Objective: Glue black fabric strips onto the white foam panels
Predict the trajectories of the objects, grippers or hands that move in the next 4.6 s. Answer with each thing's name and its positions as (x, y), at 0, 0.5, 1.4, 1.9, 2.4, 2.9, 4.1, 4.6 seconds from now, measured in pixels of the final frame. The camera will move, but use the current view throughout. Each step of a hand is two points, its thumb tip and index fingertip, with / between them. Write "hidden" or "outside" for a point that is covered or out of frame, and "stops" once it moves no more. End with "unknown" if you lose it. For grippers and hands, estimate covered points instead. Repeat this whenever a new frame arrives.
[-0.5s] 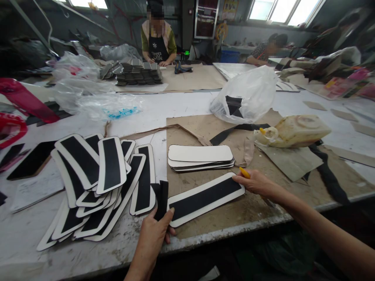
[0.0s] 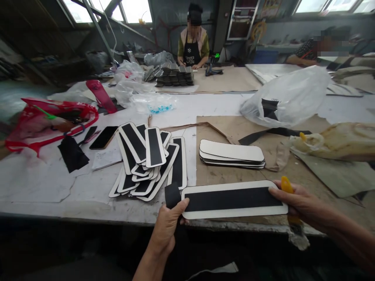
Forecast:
yellow-handled glue brush: (291, 207) (259, 194) (231, 161) (272, 152) (272, 158) (292, 168) (278, 195) (272, 209)
bunch of black fabric strips: (172, 197) (145, 198) (102, 184) (167, 173) (195, 144) (190, 167) (192, 196) (191, 196)
white foam panel: (234, 200) (209, 194) (155, 156) (148, 144) stops
black fabric strip: (233, 199) (210, 194) (156, 157) (148, 143) stops
white foam panel: (231, 151) (231, 151) (231, 151) (231, 151) (230, 150) (234, 162) (233, 194) (233, 194)
small stack of white foam panels: (231, 158) (231, 158) (231, 158) (231, 158) (228, 158) (232, 170) (231, 189) (231, 189)
left hand: (190, 197)/(188, 200) (161, 199)/(163, 203) (120, 171)/(122, 177) (182, 169)/(182, 175) (205, 148)/(202, 150) (208, 168)/(202, 174) (206, 202)/(204, 211) (208, 203)/(204, 209)
right hand: (268, 190)/(272, 197) (239, 180)/(246, 187) (217, 140)/(217, 152) (255, 145)/(259, 154) (256, 155)/(259, 158) (266, 158)/(270, 163) (271, 188)/(273, 192) (266, 206)/(260, 202)

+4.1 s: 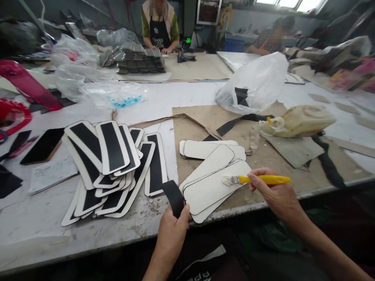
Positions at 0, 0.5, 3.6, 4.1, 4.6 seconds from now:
yellow-handled glue brush: (256, 180) (253, 195) hidden (274, 194) (222, 192)
bunch of black fabric strips: (175, 198) (173, 199) hidden (167, 202) (174, 194)
black fabric strip: hidden hidden hidden (260, 200) (223, 197)
right hand: (250, 174)/(251, 178) (247, 193)/(242, 191) unknown

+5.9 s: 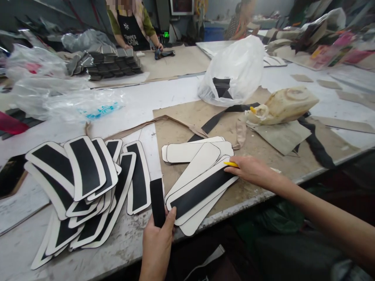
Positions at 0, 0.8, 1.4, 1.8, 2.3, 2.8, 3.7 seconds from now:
yellow-handled glue brush: (246, 167) (254, 165) (261, 177) (263, 178) (262, 187) (266, 191) (265, 184)
bunch of black fabric strips: (158, 203) (159, 203) (158, 208) (153, 210) (143, 213) (131, 218) (122, 222)
white foam panel: (202, 192) (202, 192) (202, 192) (204, 200) (203, 200) (203, 201) (200, 201)
left hand: (177, 206)/(170, 215) (177, 207)/(172, 214) (174, 213)/(171, 209) (169, 215)/(168, 211) (164, 218)/(161, 220) (151, 221)/(154, 215) (144, 223)/(145, 212)
right hand: (227, 168)/(233, 169) (238, 159)/(241, 165) (241, 163)/(243, 169) (243, 165)/(243, 172) (236, 174)/(243, 179) (235, 178)/(246, 184) (235, 176)/(245, 181)

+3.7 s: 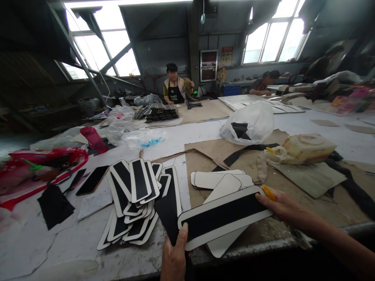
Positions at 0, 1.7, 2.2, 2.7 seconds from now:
yellow-handled glue brush: (280, 209) (273, 191) (275, 193) (270, 199)
white foam panel: (224, 217) (215, 196) (213, 192) (218, 196)
black fabric strip: (224, 216) (215, 195) (213, 191) (217, 195)
right hand: (253, 198)/(263, 207) (249, 170)/(256, 184) (253, 168)/(260, 180) (247, 177)/(257, 190)

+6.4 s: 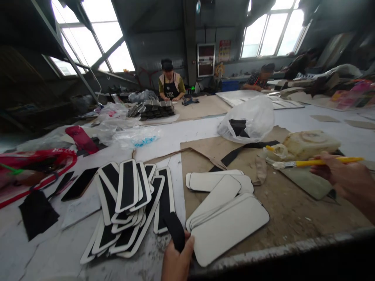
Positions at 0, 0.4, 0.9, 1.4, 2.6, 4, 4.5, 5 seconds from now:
yellow-handled glue brush: (316, 162) (244, 227) (243, 226) (276, 210) (245, 247) (235, 256) (255, 249) (276, 221)
black fabric strip: hidden hidden hidden hidden hidden (212, 263) (232, 242) (266, 235)
right hand: (322, 154)/(317, 161) (243, 218)/(239, 221) (239, 218)/(239, 220) (272, 207)/(273, 208) (240, 243)/(236, 243) (211, 273)/(212, 266) (231, 231)/(230, 239) (250, 215)/(258, 224)

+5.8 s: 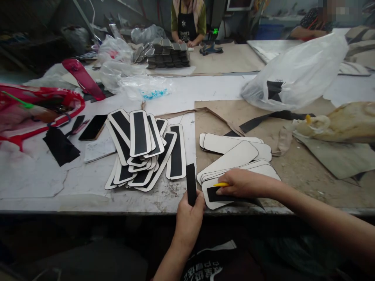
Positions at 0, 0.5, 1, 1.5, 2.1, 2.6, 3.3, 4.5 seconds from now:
yellow-handled glue brush: (234, 187) (229, 187) (269, 179) (301, 179) (295, 173) (300, 181) (319, 198) (309, 195)
bunch of black fabric strips: (191, 185) (194, 183) (192, 182) (193, 180) (193, 181) (194, 181) (191, 183) (177, 179)
black fabric strip: (237, 195) (236, 194) (236, 190) (240, 187) (239, 186) (241, 186) (241, 188) (234, 186)
left hand: (203, 191)/(203, 195) (207, 191)/(202, 195) (205, 189)/(199, 193) (211, 188)/(202, 191) (213, 189)/(201, 190) (214, 188)/(204, 191) (205, 191)/(198, 191) (196, 186)/(192, 185)
right hand: (219, 193)/(228, 196) (216, 191)/(220, 192) (250, 183)/(250, 184) (270, 175)/(276, 177) (264, 171)/(271, 172) (284, 170)/(284, 177) (285, 174)/(290, 185) (281, 174)/(286, 182)

